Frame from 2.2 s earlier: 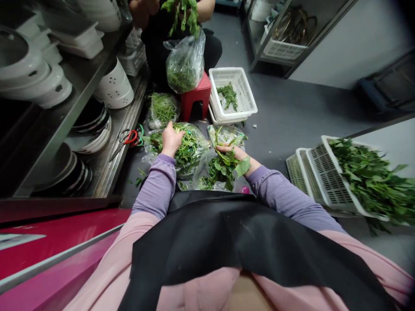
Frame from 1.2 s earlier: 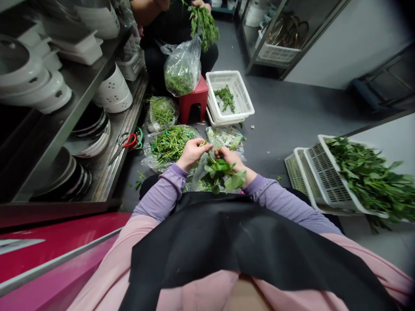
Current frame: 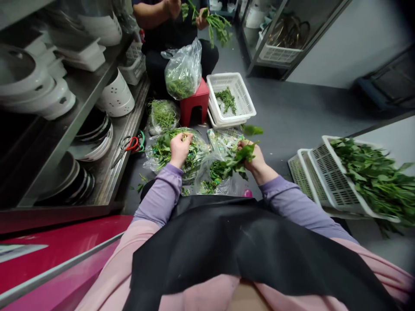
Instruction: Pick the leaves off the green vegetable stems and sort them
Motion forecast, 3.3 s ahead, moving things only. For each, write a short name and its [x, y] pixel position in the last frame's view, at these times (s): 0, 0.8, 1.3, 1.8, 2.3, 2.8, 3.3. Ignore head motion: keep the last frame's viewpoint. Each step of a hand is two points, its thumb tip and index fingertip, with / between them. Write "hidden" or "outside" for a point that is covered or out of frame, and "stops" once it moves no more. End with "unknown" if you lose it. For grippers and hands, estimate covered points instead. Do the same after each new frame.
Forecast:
small bunch of leafy greens: [237, 157] [211, 169] [217, 174] [221, 170] [218, 168] [217, 170] [221, 173]
left hand: [195, 135]/[189, 138] [202, 135]/[203, 144] [216, 143]/[213, 147] [213, 143]/[209, 145] [217, 147]/[210, 151] [207, 140]/[205, 146] [208, 141]/[206, 146]
right hand: [235, 142]/[235, 146] [206, 158]/[206, 159] [217, 154]/[215, 159] [217, 153]/[213, 157] [217, 157]/[217, 160] [214, 155]/[213, 158] unknown

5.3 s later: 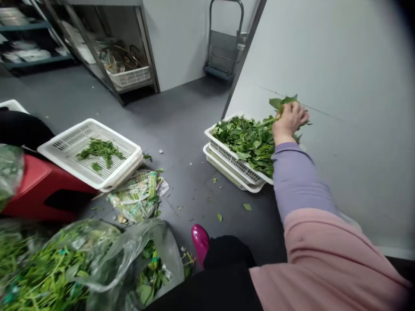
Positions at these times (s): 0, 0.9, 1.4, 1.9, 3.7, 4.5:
large bundle of leafy green stems: hidden hidden [138, 253] outside outside outside
clear plastic bag: [137, 266] [139, 271] [139, 274] outside hidden hidden
right hand: [278, 115]/[280, 111] [217, 198]/[210, 194] [154, 295]/[141, 298] outside outside outside

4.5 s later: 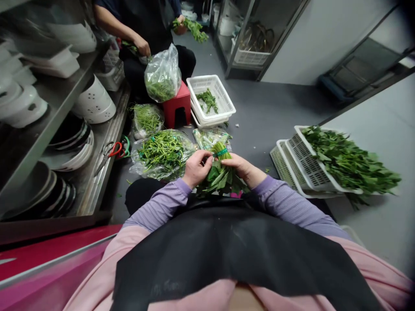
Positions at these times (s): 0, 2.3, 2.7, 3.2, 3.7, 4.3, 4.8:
large bundle of leafy green stems: [219, 170] [234, 156] [237, 157] [215, 171] [203, 166] [199, 170] [197, 170]
left hand: [212, 160]/[213, 157] [161, 145]/[160, 142] [158, 136]/[159, 131] [222, 156]/[227, 154] [204, 155]/[207, 152] [206, 155]/[205, 155] [203, 155]/[201, 158]
right hand: [220, 163]/[215, 161] [232, 151]/[233, 151] [236, 151]/[235, 150] [212, 165]/[206, 161] [209, 157]/[209, 158] [205, 161]/[209, 162] [205, 161]/[205, 163]

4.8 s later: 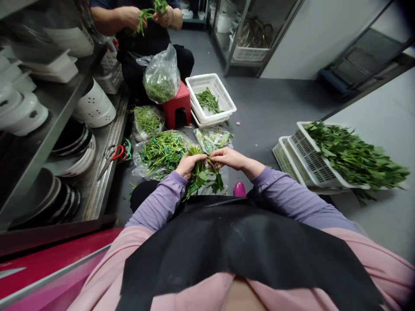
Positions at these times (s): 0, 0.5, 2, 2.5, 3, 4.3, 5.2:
large bundle of leafy green stems: [202, 171] [201, 171] [194, 163] [197, 165] [198, 165] [152, 149] [195, 165]
left hand: [207, 156]/[205, 159] [199, 151]/[199, 153] [193, 143]/[191, 146] [202, 149]/[201, 148] [202, 150]/[200, 152] [159, 133]/[154, 133] [197, 151]/[196, 148]
right hand: [210, 162]/[210, 164] [218, 158]/[217, 160] [199, 150]/[201, 151] [206, 153]/[207, 154] [208, 154]/[207, 157] [216, 153]/[216, 156] [201, 151]/[204, 153]

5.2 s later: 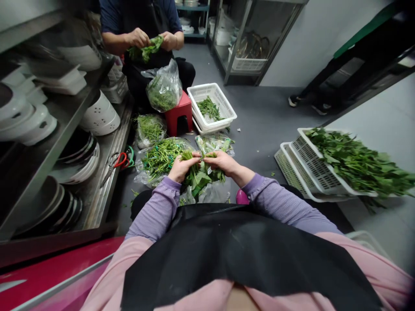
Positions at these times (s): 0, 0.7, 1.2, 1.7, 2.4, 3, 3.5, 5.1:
large bundle of leafy green stems: [197, 173] [198, 171] [200, 174] [192, 171] [164, 155] [193, 170] [197, 170] [165, 154]
left hand: [199, 159]/[198, 156] [199, 156]/[196, 159] [198, 155]/[195, 156] [188, 150]/[186, 151] [178, 147]/[171, 144] [190, 151]/[188, 150] [190, 148]/[189, 152] [172, 142]/[168, 142]

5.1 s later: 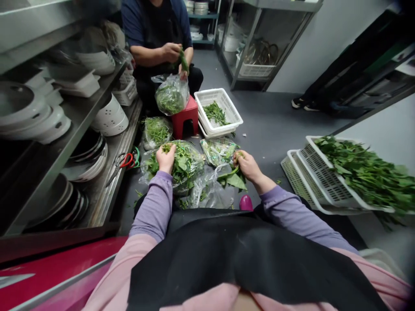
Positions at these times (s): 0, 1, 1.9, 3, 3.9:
large bundle of leafy green stems: [171, 158] [202, 172] [203, 181] [204, 179] [211, 183]
left hand: [179, 146]/[175, 146] [199, 156]/[197, 156] unknown

